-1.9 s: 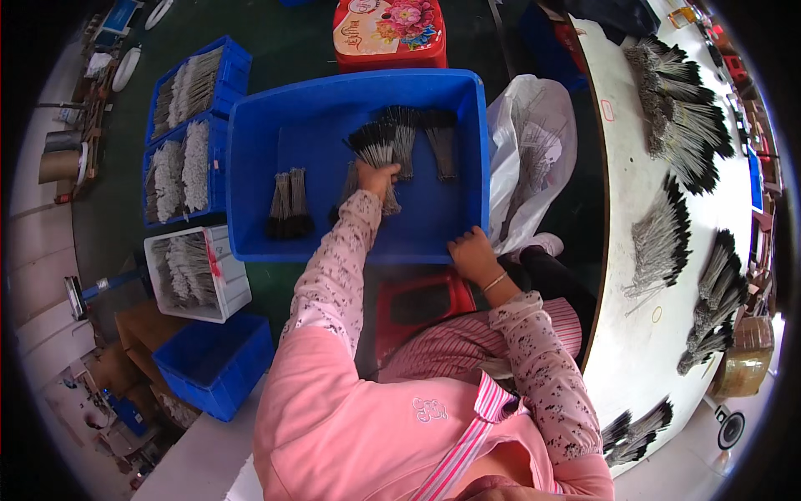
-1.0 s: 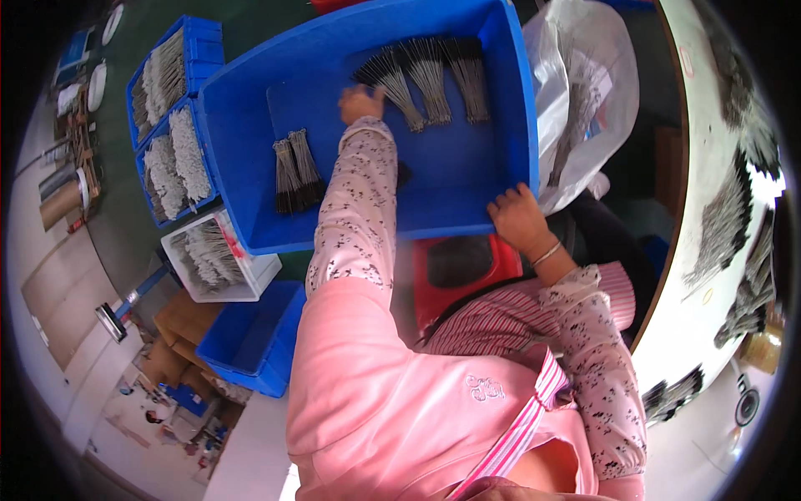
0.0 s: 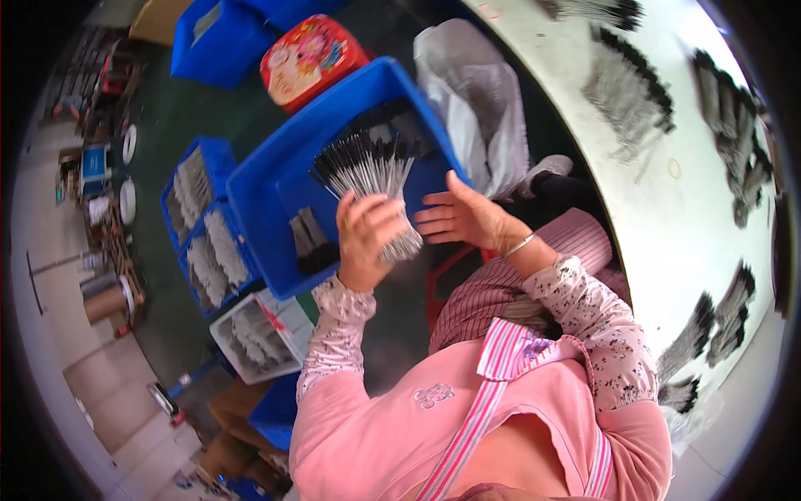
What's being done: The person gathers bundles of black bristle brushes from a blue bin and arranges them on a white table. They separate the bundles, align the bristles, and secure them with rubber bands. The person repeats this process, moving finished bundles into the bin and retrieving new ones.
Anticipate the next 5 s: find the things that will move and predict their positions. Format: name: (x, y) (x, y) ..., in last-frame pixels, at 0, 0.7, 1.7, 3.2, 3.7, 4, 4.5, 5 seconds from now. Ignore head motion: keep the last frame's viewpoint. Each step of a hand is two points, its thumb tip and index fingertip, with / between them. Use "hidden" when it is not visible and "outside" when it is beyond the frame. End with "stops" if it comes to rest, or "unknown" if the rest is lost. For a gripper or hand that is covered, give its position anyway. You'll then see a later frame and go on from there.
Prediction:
bundle of black bristle brushes: (373, 190) (608, 175) (630, 186) (638, 202) (634, 202) (635, 206) stops
left hand: (405, 240)/(404, 226) (655, 255)/(665, 220) (671, 239)/(678, 209) (686, 245)/(688, 222) (683, 244)/(686, 223) (683, 247)/(686, 228) (677, 256)/(684, 234) (681, 271)/(692, 247)
right hand: (454, 170)/(424, 205) (681, 246)/(673, 224) (694, 259)/(693, 250) (694, 265)/(693, 255) (688, 260)/(684, 245) (689, 263)/(687, 251) (685, 260)/(681, 260) (687, 261)/(685, 251)

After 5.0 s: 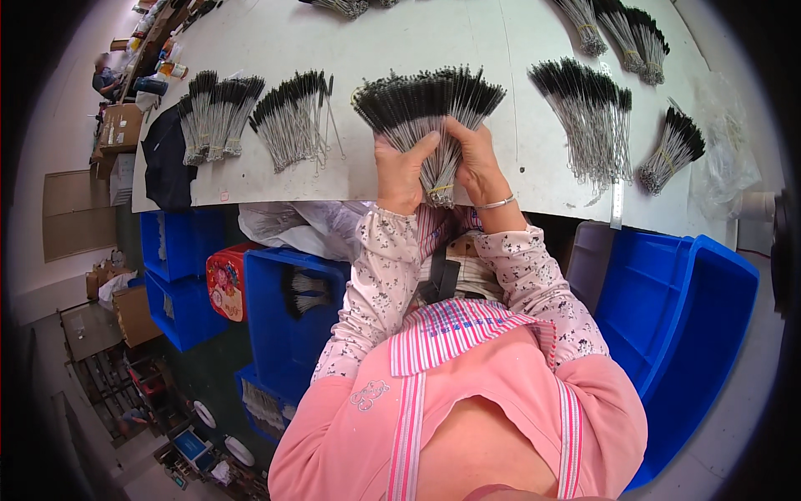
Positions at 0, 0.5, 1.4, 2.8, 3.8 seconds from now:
left hand: (434, 134)/(414, 110) (419, 124)/(403, 114) (391, 125)/(388, 115) (394, 130)/(381, 123) (387, 133)/(391, 131)

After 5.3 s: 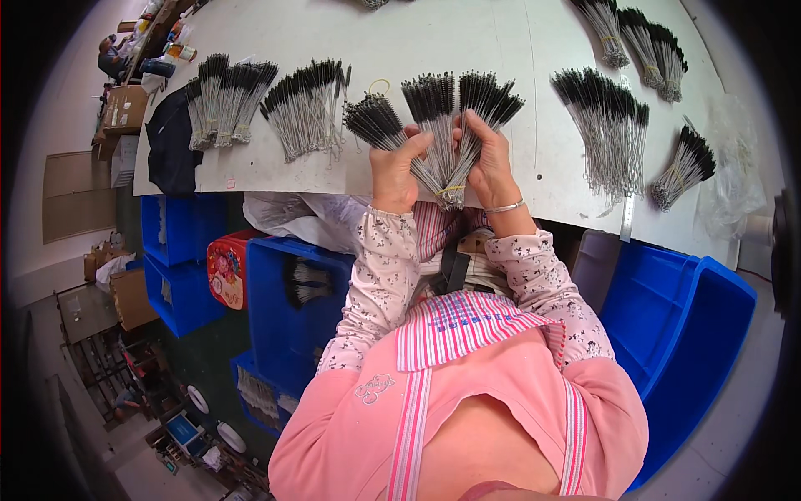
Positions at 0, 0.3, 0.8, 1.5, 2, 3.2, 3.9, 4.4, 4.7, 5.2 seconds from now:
bundle of black bristle brushes: (441, 138) (440, 136) (440, 136) (441, 136) (428, 129) (428, 130) (426, 130) (420, 128) (420, 123) (431, 113)
left hand: (423, 135)/(414, 128) (408, 135)/(406, 127) (411, 135)/(411, 129) (430, 131)/(420, 116) (410, 139)/(395, 116) (398, 140)/(380, 120) (389, 141)/(379, 126) (392, 144)/(378, 123) (391, 142)/(388, 122) (452, 151)/(424, 124)
right hand: (470, 112)/(465, 116) (473, 109)/(464, 114) (473, 109)/(464, 115) (467, 113)/(463, 116) (473, 100)/(456, 100) (460, 111)/(458, 102) (468, 122)/(452, 101) (462, 106)/(443, 108) (459, 112)/(437, 119) (444, 114)/(439, 107)

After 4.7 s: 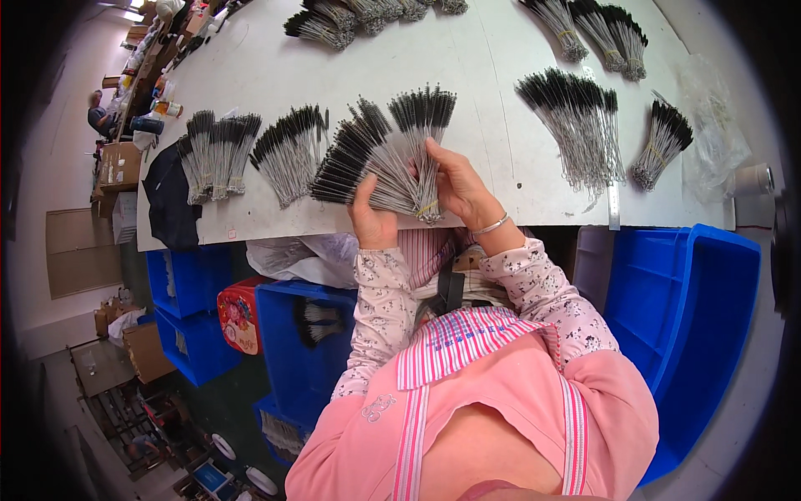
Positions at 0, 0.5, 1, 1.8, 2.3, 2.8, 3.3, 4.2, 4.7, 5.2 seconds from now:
bundle of black bristle brushes: (398, 155) (405, 145) (400, 154) (401, 152) (395, 155) (395, 156) (418, 142) (431, 139) (436, 138) (440, 140)
left hand: (374, 178)/(369, 159) (429, 178)/(402, 156) (406, 162)/(393, 151) (397, 147)/(390, 137) (394, 148)/(385, 140) (391, 150)/(387, 139) (428, 137)/(423, 121) (439, 131)/(427, 113) (441, 130)/(435, 115) (437, 130)/(431, 121)
right hand: (432, 139)/(413, 149) (416, 144)/(412, 138) (416, 145)/(415, 149) (432, 130)/(424, 136) (430, 133)/(424, 138) (409, 135)/(410, 139) (437, 125)/(435, 123) (453, 123)/(450, 121) stops

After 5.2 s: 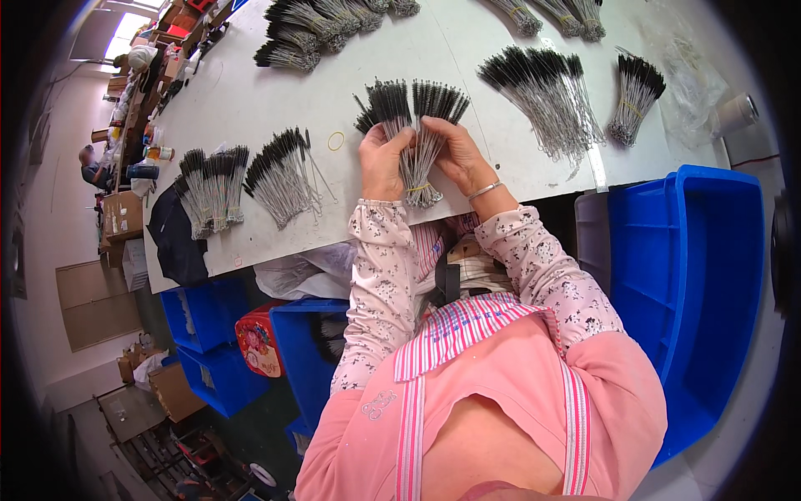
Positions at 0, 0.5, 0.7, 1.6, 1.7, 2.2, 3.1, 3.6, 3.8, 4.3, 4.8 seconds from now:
bundle of black bristle brushes: (413, 138) (420, 136) (422, 136) (407, 140) (397, 144) (360, 141) (387, 103) (409, 95) (378, 114) (336, 190) (336, 210)
small bunch of loose black brushes: hidden hidden hidden hidden hidden hidden hidden (359, 162) (359, 162) (359, 162) (394, 125)
left hand: (408, 128)/(402, 121) (401, 127)/(394, 116) (405, 130)/(396, 120) (417, 146)/(411, 129) (411, 146)/(410, 133) (361, 154)/(380, 132) (361, 145)/(319, 132) (365, 150)/(317, 143) (353, 144)/(348, 139) (352, 180)/(342, 166) (352, 203)/(341, 189)
right hand: (426, 118)/(418, 118) (438, 116)/(426, 115) (436, 117)/(425, 115) (395, 131)/(405, 120) (388, 151)/(401, 120) (400, 189)/(410, 132) (428, 137)/(428, 119) (444, 109)/(434, 124) (419, 135)/(422, 142) (388, 185)/(397, 194) (397, 109)/(442, 91)

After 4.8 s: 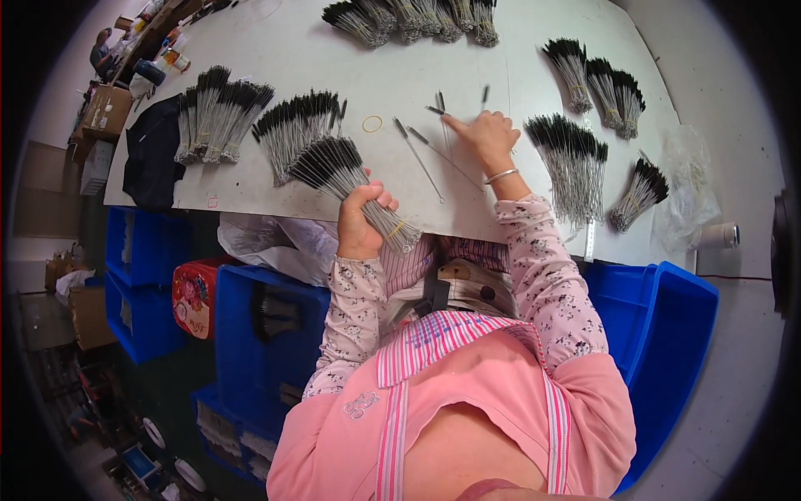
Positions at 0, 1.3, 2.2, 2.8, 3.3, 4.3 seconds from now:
bundle of black bristle brushes: (354, 189) (363, 167) (365, 167) (376, 164) (368, 165) (375, 167)
small bunch of loose black brushes: (448, 135) (482, 133) (459, 168) (446, 153) (420, 155) (390, 146)
left hand: (375, 188)/(366, 171) (402, 189)/(391, 165) (399, 176)/(396, 169) (410, 185)/(406, 169) (402, 188)/(396, 164) (389, 180)/(397, 166)
right hand: (444, 121)/(485, 124) (486, 133)/(470, 146) (428, 183)/(424, 180) (424, 173)/(420, 172) (408, 177)/(406, 171) (400, 177)/(405, 184)

